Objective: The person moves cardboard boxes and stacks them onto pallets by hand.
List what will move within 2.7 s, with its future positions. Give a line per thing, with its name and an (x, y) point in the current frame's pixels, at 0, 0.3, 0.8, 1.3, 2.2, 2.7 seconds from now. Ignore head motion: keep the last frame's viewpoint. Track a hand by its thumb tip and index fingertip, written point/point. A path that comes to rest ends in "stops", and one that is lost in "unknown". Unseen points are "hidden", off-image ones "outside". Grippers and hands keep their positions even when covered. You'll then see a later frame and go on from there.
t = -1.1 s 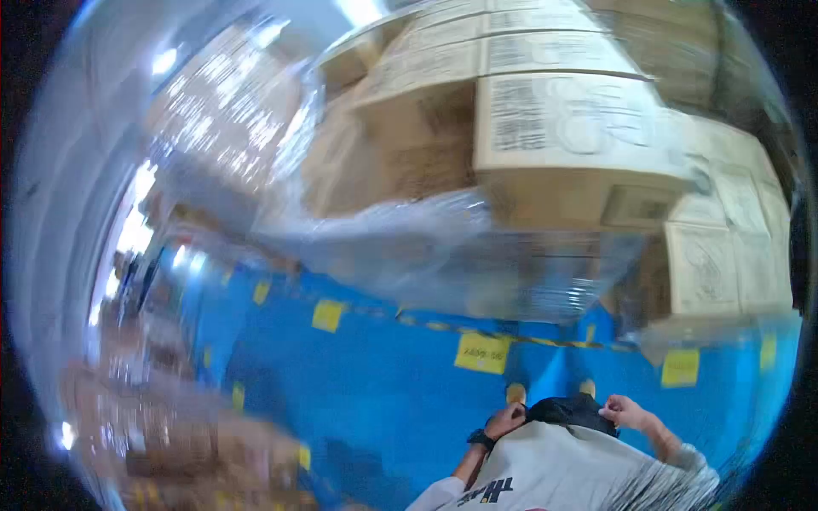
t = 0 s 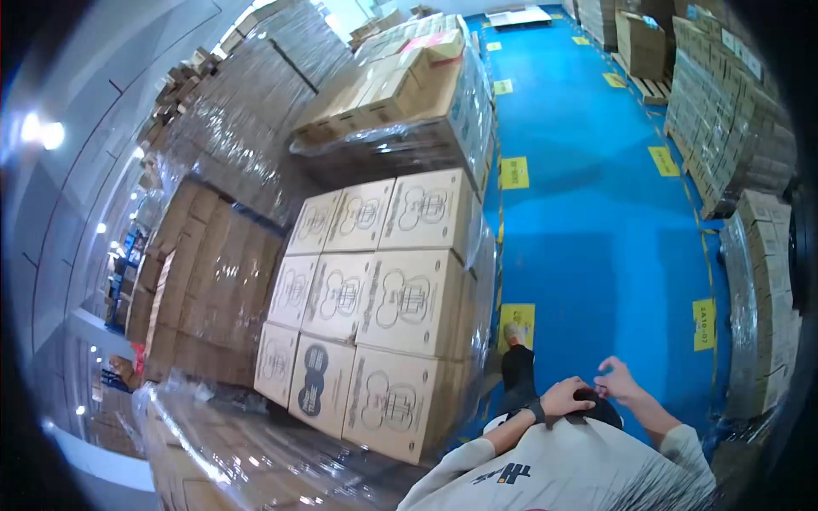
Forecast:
left hand: (587, 395)/(582, 388) (544, 295)/(535, 297) (484, 202)/(481, 212) (485, 116)/(486, 120) (397, 100)/(405, 102) (379, 89)/(386, 91)
right hand: (595, 382)/(599, 370) (552, 278)/(551, 274) (529, 181)/(510, 180) (498, 113)/(492, 113) (437, 115)/(437, 113) (387, 86)/(387, 84)

